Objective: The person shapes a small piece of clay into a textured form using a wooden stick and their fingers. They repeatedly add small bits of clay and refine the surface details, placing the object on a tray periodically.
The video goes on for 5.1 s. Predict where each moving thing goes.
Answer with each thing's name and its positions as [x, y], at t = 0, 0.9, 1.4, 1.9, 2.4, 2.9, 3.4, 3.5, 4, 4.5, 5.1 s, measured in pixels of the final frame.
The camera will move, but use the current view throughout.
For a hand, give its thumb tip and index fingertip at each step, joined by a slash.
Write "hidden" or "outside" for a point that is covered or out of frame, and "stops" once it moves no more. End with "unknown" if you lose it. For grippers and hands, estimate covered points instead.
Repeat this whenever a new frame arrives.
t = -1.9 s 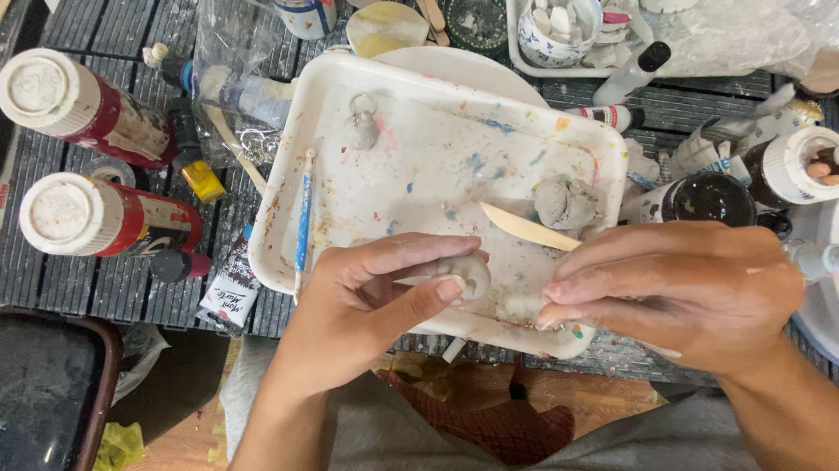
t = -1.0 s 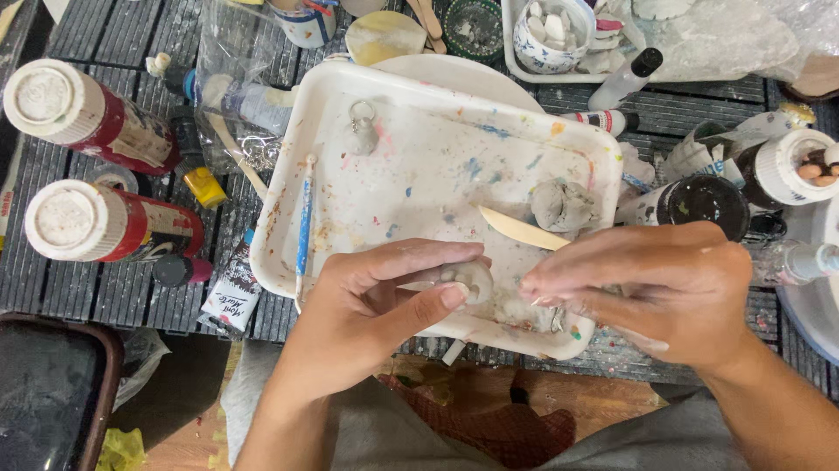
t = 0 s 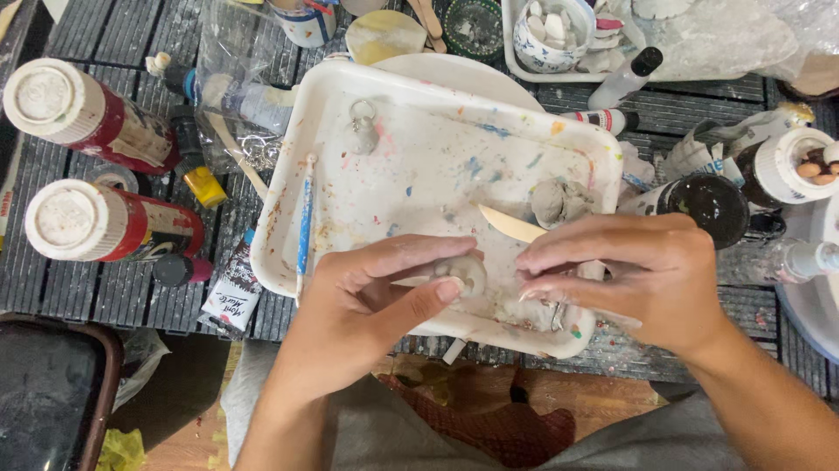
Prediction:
small gray bumpy clay figure: [463, 275] [466, 281] [454, 261] [454, 266] [468, 272] [445, 247] [479, 279] [492, 307] [507, 327] [500, 327] [469, 283]
white paint-stained tray: [439, 207] [439, 207] [439, 207] [432, 206] [426, 211] [431, 213] [423, 214] [421, 213] [413, 211] [419, 211] [424, 213]
cracked gray clay lump: [560, 201] [560, 201] [560, 201] [560, 201] [546, 232] [534, 218] [521, 239] [522, 241] [508, 251] [520, 261] [520, 252]
tiny bit of gray clay: hidden hidden hidden hidden hidden hidden hidden hidden hidden [529, 218] [534, 273]
left hand: [452, 290]/[467, 247] [460, 294]/[473, 252] [449, 279]/[462, 235] [450, 285]/[463, 241] [463, 289]/[475, 244] [449, 262]/[459, 217] [487, 296]/[496, 252] [505, 324]/[511, 277] [520, 353]/[525, 292] [517, 349]/[521, 285] [463, 294]/[483, 231]
right hand: [539, 289]/[533, 261] [559, 275]/[548, 259] [595, 234]/[592, 189] [582, 218]/[582, 176] [540, 277]/[534, 196] [535, 261]/[532, 190] [543, 239]/[532, 208] [541, 240]/[531, 209] [536, 238]/[526, 214] [542, 216]/[531, 203] [554, 274]/[555, 253]

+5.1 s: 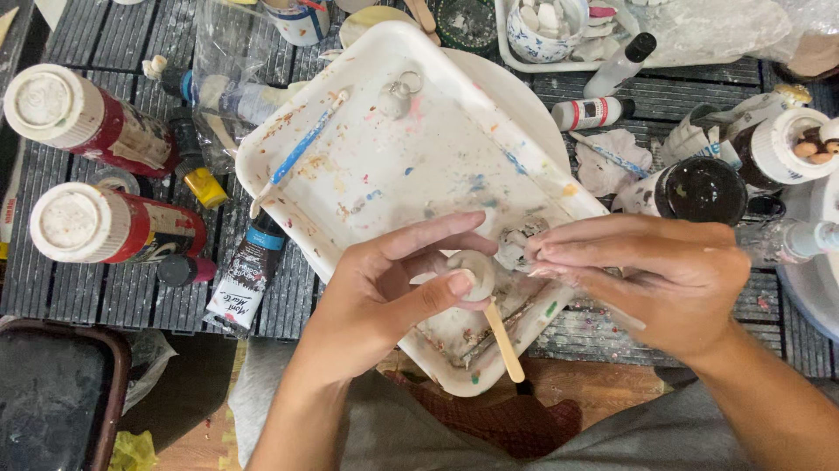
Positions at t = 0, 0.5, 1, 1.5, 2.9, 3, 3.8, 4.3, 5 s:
small gray bumpy clay figure: [471, 275] [476, 283] [478, 291] [476, 293] [476, 285] [477, 286] [431, 256] [429, 248] [420, 232]
tiny bit of gray clay: [535, 263] [529, 265] [553, 300] [549, 291] [523, 300] [514, 310] [516, 283] [519, 289] [519, 309]
left hand: [464, 285]/[482, 223] [461, 280]/[476, 248] [458, 278]/[481, 260] [455, 288]/[475, 264] [457, 303]/[475, 261] [457, 304]/[476, 258] [452, 276]/[451, 230] [442, 271]/[440, 208] [493, 330]/[506, 297]
right hand: [555, 264]/[555, 242] [549, 266]/[545, 243] [558, 303]/[569, 276] [566, 307]/[555, 274] [533, 316]/[535, 283] [527, 322]/[535, 294] [533, 282]/[522, 260] [546, 295]/[531, 270] [546, 316]/[536, 295]

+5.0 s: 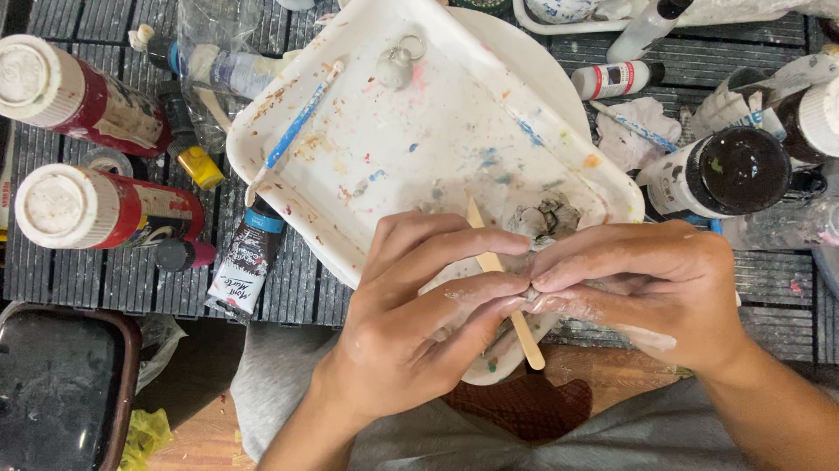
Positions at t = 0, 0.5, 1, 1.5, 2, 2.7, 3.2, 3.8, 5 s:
tiny bit of gray clay: [531, 293] [536, 305] [544, 300] [554, 292] [546, 313] [540, 326] [534, 317] [562, 287] [542, 302]
left hand: [504, 315]/[518, 281] [508, 316]/[513, 291] [494, 314]/[496, 294] [463, 301]/[464, 275] [520, 337]/[532, 310] [516, 329]/[522, 308] [521, 320]/[509, 300] [417, 269]/[429, 256] [514, 330]/[522, 303]
right hand: [560, 300]/[549, 278] [564, 302]/[551, 281] [567, 306]/[550, 274] [567, 294]/[549, 271] [544, 330]/[529, 292] [554, 330]/[540, 301] [553, 325]/[530, 299] [569, 302]/[551, 268] [526, 332]/[528, 291]

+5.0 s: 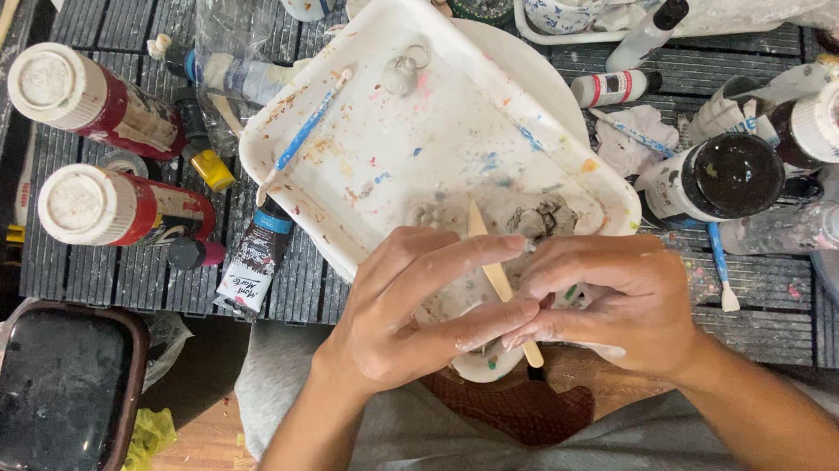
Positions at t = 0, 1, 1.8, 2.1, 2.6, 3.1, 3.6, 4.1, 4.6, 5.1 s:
small gray bumpy clay figure: [429, 218] [429, 218] [473, 270] [480, 285] [485, 286] [486, 286] [491, 311] [494, 307] [495, 279] [498, 304]
tiny bit of gray clay: [543, 304] [507, 286] [514, 290] [517, 313] [505, 316] [507, 314] [516, 333] [516, 331] [521, 278] [525, 311]
left hand: [515, 330]/[522, 303] [450, 267]/[425, 190] [475, 313]/[483, 240] [474, 306]/[488, 246] [483, 314]/[493, 252] [485, 315]/[494, 254] [490, 354]/[490, 290] [490, 348]/[494, 275] [475, 298]/[495, 243] [476, 310]/[497, 277]
right hand: [527, 334]/[529, 293] [531, 297]/[517, 270] [540, 296]/[538, 268] [530, 325]/[542, 293] [518, 327]/[539, 295] [517, 316]/[534, 300] [522, 353]/[548, 335] [522, 339]/[529, 328] [543, 305]/[554, 262] [538, 327]/[545, 298]

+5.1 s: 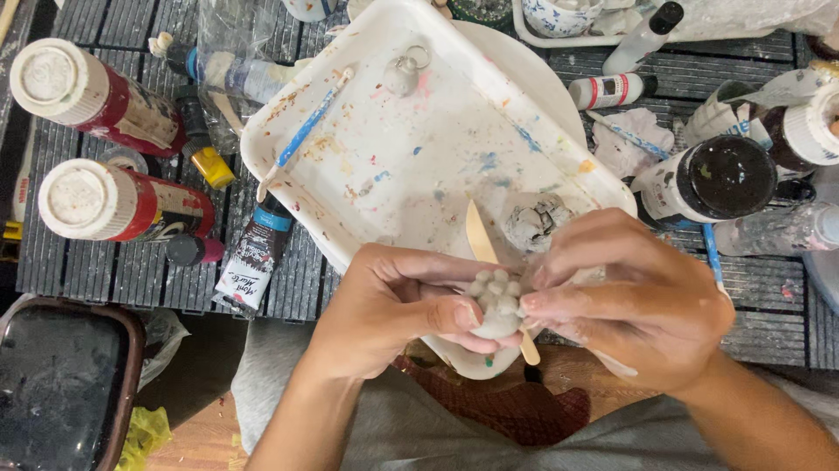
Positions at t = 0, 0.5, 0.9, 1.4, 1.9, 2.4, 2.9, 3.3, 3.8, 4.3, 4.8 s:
small gray bumpy clay figure: [496, 302] [490, 261] [473, 230] [490, 287] [488, 303] [496, 284] [494, 279] [506, 298] [516, 316] [486, 278] [485, 308]
wooden sculpting knife: [484, 245] [484, 245] [484, 245] [484, 245] [484, 245] [484, 245] [484, 245] [484, 245] [484, 245] [476, 221] [557, 234]
tiny bit of gray clay: [522, 310] [522, 302] [523, 297] [523, 289] [540, 312] [519, 316] [514, 310] hidden hidden hidden hidden
left hand: [474, 309]/[495, 277] [481, 298]/[483, 230] [469, 274]/[458, 200] [474, 322]/[485, 249] [471, 341]/[487, 258] [483, 319]/[490, 253] [486, 313]/[486, 246] [488, 337]/[504, 258] [489, 348]/[509, 277] [459, 291]/[498, 242] [457, 330]/[506, 272]
right hand: [534, 326]/[542, 297] [549, 282]/[552, 245] [530, 288]/[540, 248] [536, 308]/[534, 269] [544, 332]/[553, 297] [522, 327]/[543, 292] [519, 313]/[540, 282] [525, 334]/[543, 317] [542, 365]/[554, 331] [513, 321]/[530, 302] [572, 322]/[565, 278]

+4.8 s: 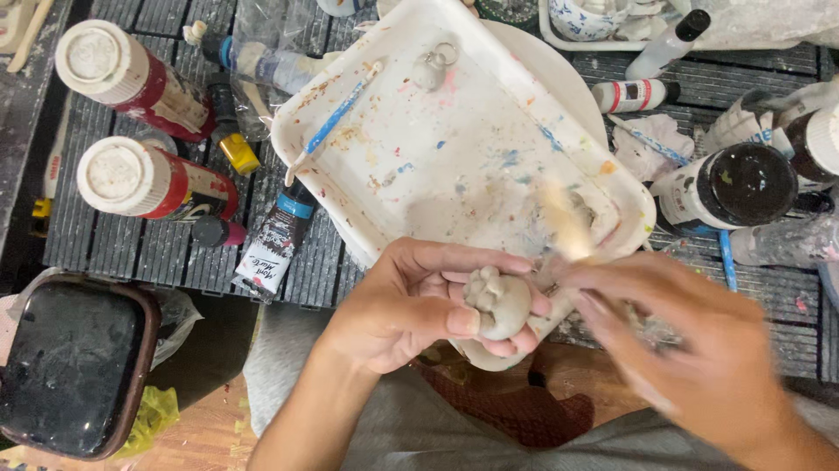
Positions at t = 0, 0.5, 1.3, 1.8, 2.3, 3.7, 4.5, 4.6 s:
small gray bumpy clay figure: [498, 304] [536, 360] outside outside outside outside outside outside
wooden sculpting knife: [572, 235] [735, 459] outside outside outside outside outside outside
left hand: [471, 323]/[520, 270] [518, 398]/[556, 335] outside/[640, 468] outside outside outside/[618, 457] outside outside
right hand: [582, 325]/[577, 280] outside/[752, 430] outside outside outside outside outside outside

